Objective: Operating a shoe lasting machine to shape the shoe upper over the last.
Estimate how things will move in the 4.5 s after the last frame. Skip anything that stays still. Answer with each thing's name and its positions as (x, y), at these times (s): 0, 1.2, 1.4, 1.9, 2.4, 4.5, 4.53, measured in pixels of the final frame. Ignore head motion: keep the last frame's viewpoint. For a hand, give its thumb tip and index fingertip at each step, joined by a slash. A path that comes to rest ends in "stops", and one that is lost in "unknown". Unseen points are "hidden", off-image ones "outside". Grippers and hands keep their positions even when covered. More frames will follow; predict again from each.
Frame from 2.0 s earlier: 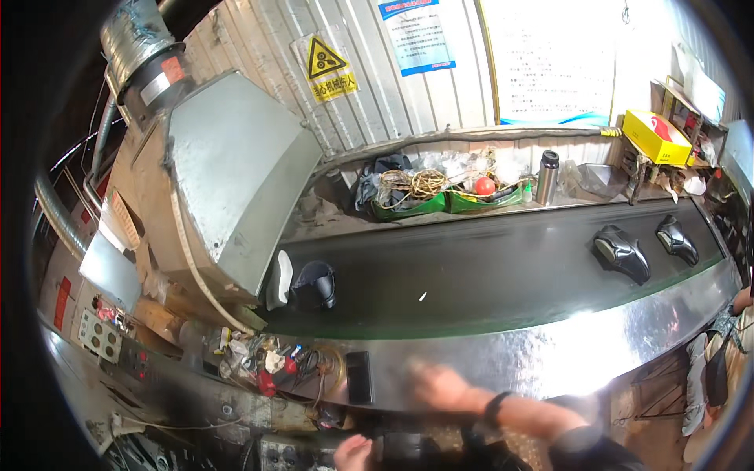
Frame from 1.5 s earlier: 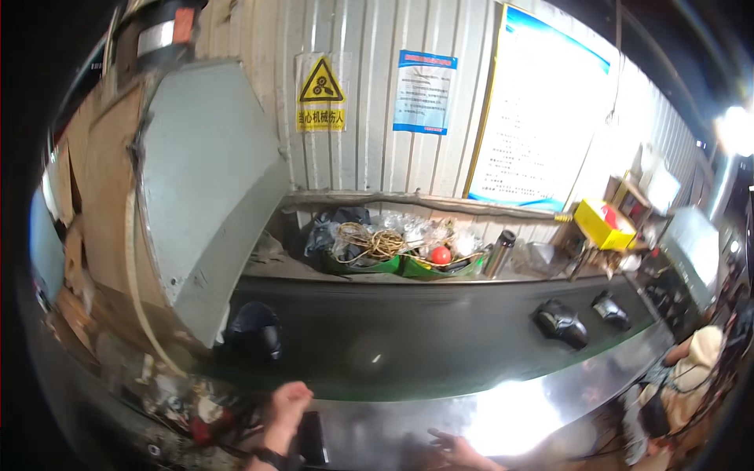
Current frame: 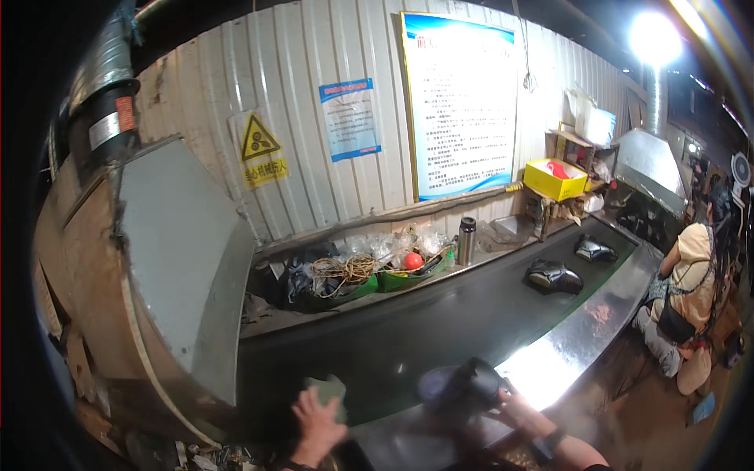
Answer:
black leather boot upper: (462, 391) (431, 434) (438, 445) (437, 447) outside hidden hidden
green shoe last with white insole: (328, 397) hidden hidden (480, 447) hidden hidden hidden
left hand: (340, 426)/(335, 403) (383, 409)/(384, 415) (398, 423)/(397, 430) (409, 424)/(393, 429) outside unknown
right hand: (497, 393)/(503, 376) (468, 469)/(467, 428) outside/(486, 437) outside/(478, 441) outside unknown

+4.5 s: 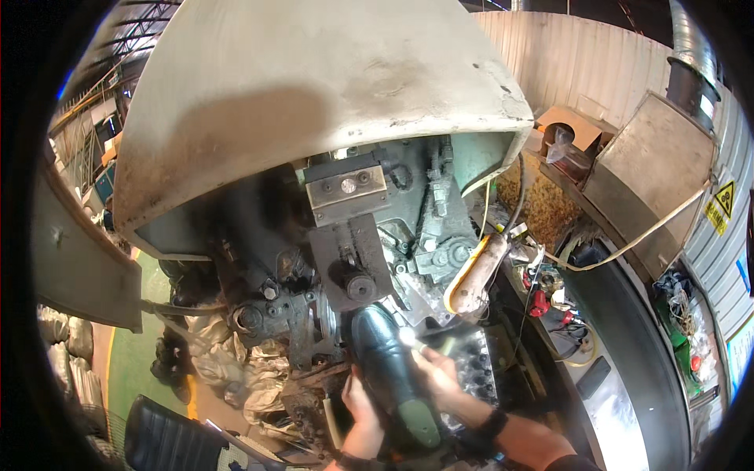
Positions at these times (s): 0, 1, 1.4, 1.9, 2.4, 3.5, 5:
black leather boot upper: (389, 367) (387, 355) (383, 353) (385, 362) (385, 362) (391, 365) (382, 367)
green shoe last with white insole: (418, 420) (419, 417) (415, 412) (413, 416) (413, 417) (413, 394) (391, 389)
left hand: (354, 366)/(367, 362) (356, 373)/(374, 367) (353, 370)/(370, 363) (356, 369)/(369, 360) (345, 381)/(355, 377) (435, 398)/(383, 372) (417, 396)/(370, 369)
right hand: (413, 353)/(410, 341) (419, 362)/(417, 348) (414, 361)/(410, 352) (411, 355)/(405, 347) (431, 354)/(424, 350) (458, 397)/(455, 373) (450, 390)/(448, 370)

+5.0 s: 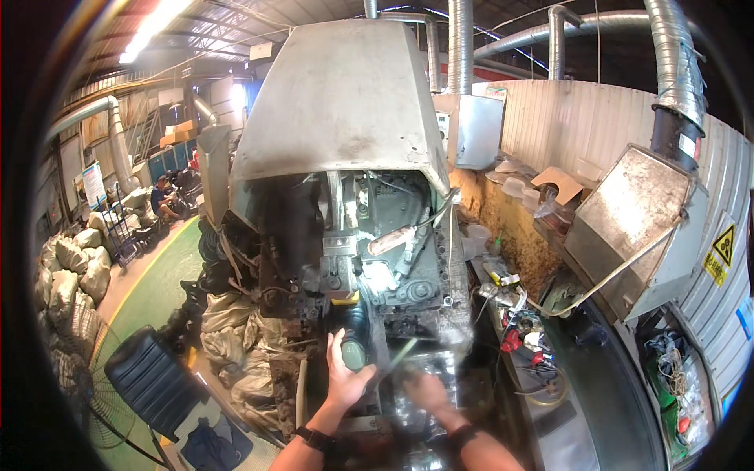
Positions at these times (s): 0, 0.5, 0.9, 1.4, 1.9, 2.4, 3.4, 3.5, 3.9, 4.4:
black leather boot upper: (350, 334) (351, 332) (350, 334) (357, 334) (357, 339) (364, 386) outside outside outside (596, 464)
green shoe last with white insole: (352, 354) (354, 355) (355, 356) (362, 357) (366, 363) (443, 418) outside outside outside (595, 466)
left hand: (371, 368)/(341, 332) (372, 369)/(342, 332) (374, 370)/(343, 333) (381, 371)/(350, 334) (329, 356)/(333, 352) (358, 372)/(353, 339) (621, 413)/(627, 424) (628, 418)/(630, 425) (630, 410)/(634, 420) (617, 407)/(621, 420)
right hand: (405, 384)/(409, 369) (406, 383)/(411, 369) (409, 383)/(416, 372) (413, 381)/(420, 371) (350, 377)/(390, 339) (397, 463)/(403, 421) outside stops

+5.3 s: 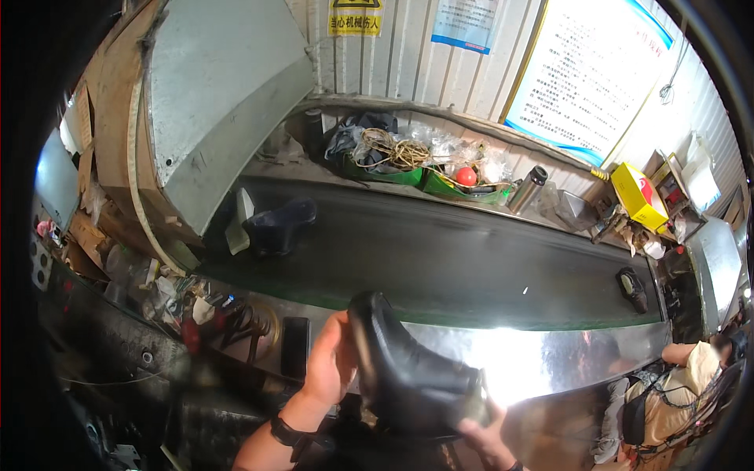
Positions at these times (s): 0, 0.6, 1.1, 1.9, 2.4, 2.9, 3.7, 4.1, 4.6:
black leather boot upper: (410, 371) (408, 373) (385, 386) (383, 418) stops
green shoe last with white insole: (477, 394) (397, 390) (385, 388) (385, 427) (385, 430) (382, 433) (383, 431) stops
left hand: (333, 321)/(363, 313) (334, 346)/(332, 337) (293, 328)/(364, 314) (344, 357)/(373, 360) (348, 368)/(369, 373) (345, 375)/(367, 372) (366, 383)/(373, 374) (341, 356)/(358, 352) (363, 386)/(350, 355)
right hand: (458, 422)/(475, 378) (476, 402)/(447, 383) (425, 400)/(404, 395) (378, 379)/(389, 321) (377, 386)/(387, 328) (373, 388)/(383, 330) (392, 394)/(383, 335) (393, 385)/(387, 331) (391, 385)/(383, 330)

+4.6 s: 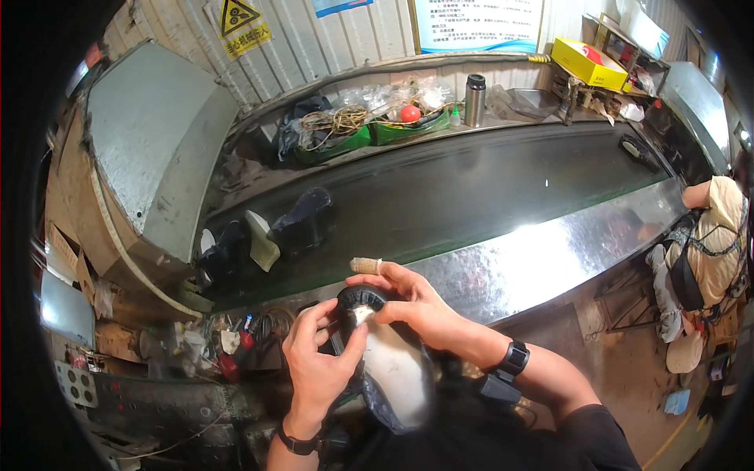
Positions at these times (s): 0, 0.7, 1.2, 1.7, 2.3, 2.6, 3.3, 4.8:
black leather boot upper: (388, 359) (381, 362) (381, 363) (380, 363) (392, 360) (395, 356) (412, 292) (569, 174)
green shoe last with white insole: (392, 365) (388, 367) (388, 367) (387, 368) (392, 365) (390, 362) (447, 381) hidden
left hand: (360, 328)/(334, 302) (319, 301)/(352, 300) (337, 304)/(357, 304) (355, 312)/(362, 302) (328, 287)/(365, 295) (351, 307)/(369, 298) (317, 294)/(298, 226) (321, 393)/(316, 389)
right hand: (382, 316)/(357, 266) (372, 324)/(351, 271) (358, 325)/(350, 273) (373, 322)/(354, 267) (387, 327)/(366, 268) (383, 325)/(362, 267) (441, 366)/(443, 294) (388, 244)/(402, 233)

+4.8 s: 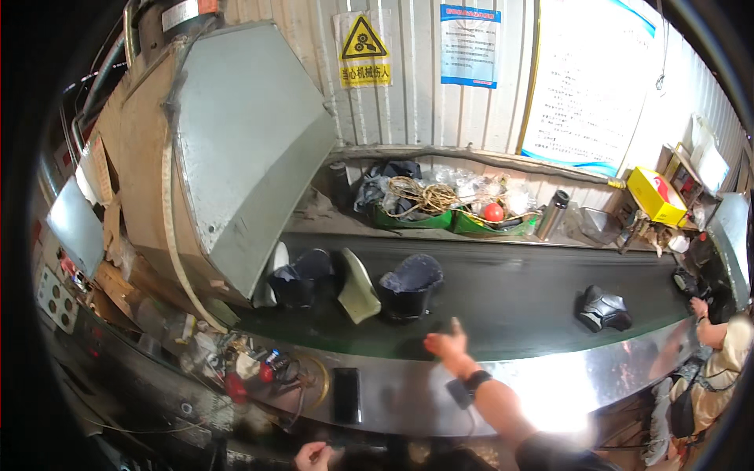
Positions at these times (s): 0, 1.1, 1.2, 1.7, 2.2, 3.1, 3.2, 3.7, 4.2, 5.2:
black leather boot upper: (410, 286) (529, 422) (529, 418) (534, 382) (457, 401) (477, 411) (477, 410) outside hidden hidden
green shoe last with white insole: (358, 288) (396, 283) (415, 299) (481, 399) (446, 359) (509, 441) (512, 440) outside hidden hidden
left hand: (330, 448)/(325, 443) (386, 310)/(360, 288) (383, 325)/(371, 291) (464, 444)/(475, 435) (429, 358)/(427, 362) (444, 383)/(429, 382) (438, 384)/(426, 384) (342, 433)/(330, 431) unknown
right hand: (438, 332)/(451, 322) (525, 457)/(531, 444) (534, 449)/(529, 442) (550, 407)/(535, 403) (465, 466)/(468, 450) outside/(481, 446) outside/(484, 444) (405, 459)/(403, 421) outside outside

